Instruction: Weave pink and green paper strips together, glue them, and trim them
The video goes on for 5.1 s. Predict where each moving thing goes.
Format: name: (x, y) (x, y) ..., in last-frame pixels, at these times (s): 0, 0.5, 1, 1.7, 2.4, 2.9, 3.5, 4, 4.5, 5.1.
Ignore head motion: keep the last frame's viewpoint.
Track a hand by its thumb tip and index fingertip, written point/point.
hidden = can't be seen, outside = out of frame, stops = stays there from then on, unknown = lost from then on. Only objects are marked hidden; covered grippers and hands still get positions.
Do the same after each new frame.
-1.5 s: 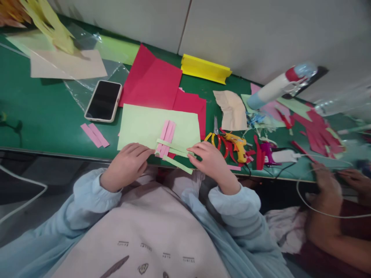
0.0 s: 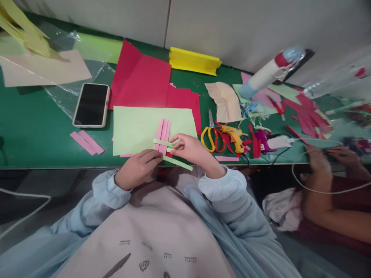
woven pink and green paper strips: (164, 144) (163, 144) (163, 144) (156, 143) (155, 143) (154, 143) (154, 142) (154, 142) (154, 140) (155, 138)
left hand: (153, 163)/(165, 160) (148, 158)/(159, 154) (144, 155)/(156, 153) (139, 158)/(151, 157) (142, 158)/(154, 155) (144, 155)/(152, 152) (150, 151)/(153, 147) stops
right hand: (171, 152)/(171, 144) (170, 152)/(168, 144) (168, 150)/(167, 143) (165, 148)/(161, 142) (157, 149)/(158, 141) (157, 150)/(161, 140) (156, 148)/(161, 140) (164, 142)/(167, 145) (153, 150)/(151, 145) (153, 153)/(151, 149)

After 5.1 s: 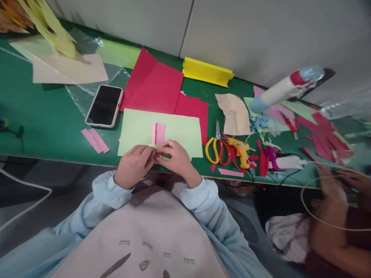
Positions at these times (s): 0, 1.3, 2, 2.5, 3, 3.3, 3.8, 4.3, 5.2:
left hand: (152, 155)/(155, 153) (150, 153)/(153, 148) (156, 158)/(153, 142) (158, 158)/(153, 141) (157, 157)/(153, 141) (153, 155)/(153, 143) (155, 148)/(157, 142) (156, 148)/(156, 147) (155, 152)/(156, 153)
right hand: (156, 157)/(155, 153) (155, 155)/(155, 152) (154, 151)/(154, 148) (156, 152)/(157, 149) (162, 151)/(162, 152) (165, 151)/(162, 150) (168, 151)/(166, 141) (165, 147)/(168, 145) (162, 155)/(163, 163)

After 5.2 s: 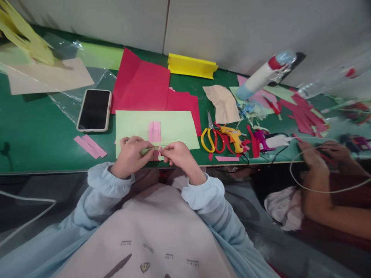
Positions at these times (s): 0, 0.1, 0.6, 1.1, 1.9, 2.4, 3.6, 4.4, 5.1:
left hand: (153, 150)/(154, 151) (153, 150)/(154, 151) (154, 150)/(153, 153) (154, 149)/(152, 153) (155, 151)/(155, 153) (155, 151)/(157, 151) (159, 168)/(169, 162) (159, 168)/(169, 161) (140, 159)/(150, 156)
right hand: (161, 152)/(162, 159) (160, 152)/(162, 159) (162, 152)/(162, 158) (162, 152)/(163, 157) (165, 154)/(163, 152) (164, 153)/(162, 153) (168, 153)/(169, 157) (193, 154)/(193, 156) (178, 153)/(177, 153)

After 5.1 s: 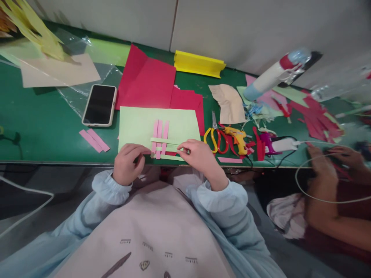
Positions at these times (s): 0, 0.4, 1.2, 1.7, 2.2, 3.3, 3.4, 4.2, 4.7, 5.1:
left hand: (141, 155)/(151, 153) (142, 155)/(152, 150) (141, 154)/(152, 150) (139, 151)/(149, 149) (141, 144)/(148, 142) (164, 135)/(163, 136) (164, 133)/(162, 137) (147, 128)/(145, 134) (152, 125)/(150, 130) (161, 134)/(159, 138)
right hand: (180, 151)/(178, 151) (169, 153)/(166, 151) (170, 146)/(170, 141) (171, 144)/(169, 142) (171, 144)/(170, 142) (173, 132)/(167, 130) (171, 131)/(165, 128) (162, 123)/(157, 120) (165, 133)/(161, 129) (166, 140)/(157, 132)

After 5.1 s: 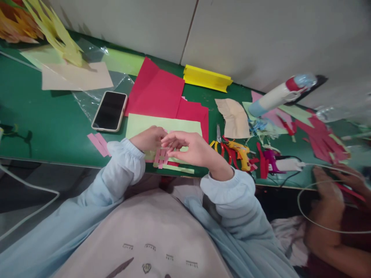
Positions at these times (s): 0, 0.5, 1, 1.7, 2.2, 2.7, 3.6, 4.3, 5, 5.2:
woven pink and green paper strips: (165, 154) (167, 152) (166, 153) (173, 155) stops
left hand: (166, 144)/(164, 147) (165, 142)/(167, 147) (174, 141)/(169, 142) (175, 144)/(167, 145) (173, 141)/(166, 144) (157, 149)/(158, 145) (160, 162)/(167, 157) (164, 172)/(173, 158) (170, 165)/(171, 158) (170, 167)/(171, 155)
right hand: (171, 151)/(164, 142) (177, 148)/(177, 148) (181, 149)/(180, 147) (185, 148)/(185, 146) (192, 156)/(191, 153) (192, 155)/(191, 153) (193, 157)/(192, 155) (174, 177)/(173, 157) (175, 169)/(172, 158) (178, 162)/(173, 157)

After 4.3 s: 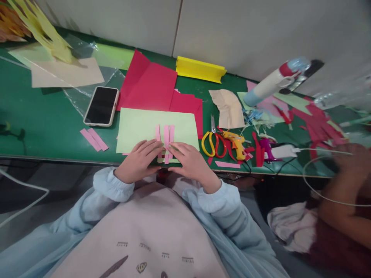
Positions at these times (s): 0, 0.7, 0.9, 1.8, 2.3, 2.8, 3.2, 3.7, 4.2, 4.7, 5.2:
woven pink and green paper strips: (166, 147) (166, 146) (166, 145) (167, 126) (160, 136) (155, 141) (156, 139) (160, 134) stops
left hand: (158, 164)/(166, 150) (163, 157)/(165, 151) (163, 159)/(165, 147) (165, 123)/(162, 122) (144, 136)/(143, 129) (159, 163)/(167, 151) (159, 163)/(167, 152) (159, 160)/(166, 149) (161, 162)/(167, 153) (161, 162)/(166, 153) (159, 135)/(163, 126)
right hand: (168, 168)/(166, 149) (169, 161)/(166, 151) (172, 153)/(167, 150) (172, 118)/(177, 122) (168, 122)/(172, 124) (151, 138)/(149, 138) (155, 132)/(153, 133) (170, 142)/(172, 138) (173, 136)/(175, 137) (171, 135)/(175, 135) (167, 134)/(168, 123)

